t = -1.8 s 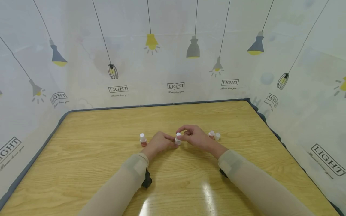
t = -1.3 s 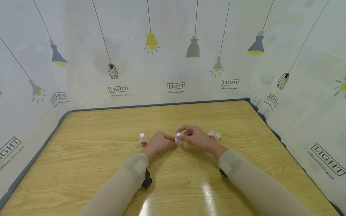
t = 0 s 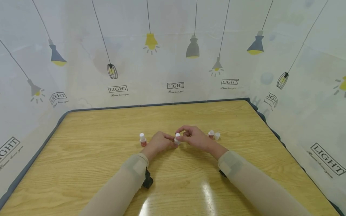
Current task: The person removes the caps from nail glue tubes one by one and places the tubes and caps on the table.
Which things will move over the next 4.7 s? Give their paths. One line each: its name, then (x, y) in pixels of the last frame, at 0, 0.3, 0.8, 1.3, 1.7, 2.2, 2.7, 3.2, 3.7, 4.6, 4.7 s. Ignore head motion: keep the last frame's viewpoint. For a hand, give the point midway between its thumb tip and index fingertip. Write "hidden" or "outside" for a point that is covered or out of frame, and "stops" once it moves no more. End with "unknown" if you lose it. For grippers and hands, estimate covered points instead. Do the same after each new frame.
white glue cap: (177, 136) (177, 136) (177, 136) (177, 136) (177, 136) (177, 135) (179, 132) (182, 129) (186, 128) (188, 135) (187, 135)
right hand: (176, 134) (176, 134) (176, 135) (176, 135) (176, 134) (176, 134) (177, 132) (180, 129) (184, 127) (187, 135) (186, 134)

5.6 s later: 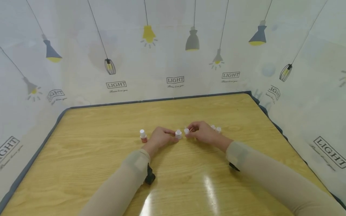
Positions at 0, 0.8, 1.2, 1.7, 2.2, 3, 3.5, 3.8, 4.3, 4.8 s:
left hand: (178, 135) (178, 135) (178, 135) (172, 132) (151, 123) (143, 136) (146, 138) stops
right hand: (186, 132) (185, 134) (185, 134) (187, 120) (168, 116) (143, 128) (142, 133) stops

